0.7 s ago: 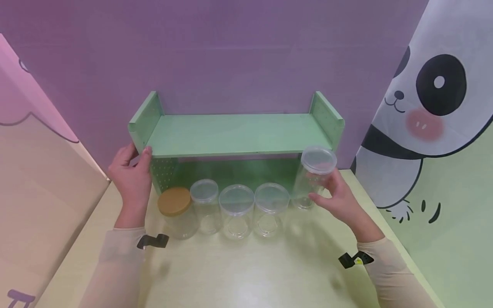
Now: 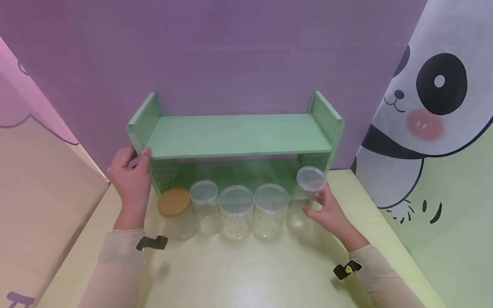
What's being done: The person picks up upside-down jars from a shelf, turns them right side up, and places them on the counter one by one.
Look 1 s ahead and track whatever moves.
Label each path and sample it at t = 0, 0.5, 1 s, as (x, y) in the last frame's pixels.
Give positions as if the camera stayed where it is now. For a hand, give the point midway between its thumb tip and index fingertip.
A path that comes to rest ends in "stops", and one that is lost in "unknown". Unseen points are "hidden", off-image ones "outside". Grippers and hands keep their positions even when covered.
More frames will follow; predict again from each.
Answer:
right hand: (298, 191) (292, 198) (291, 200)

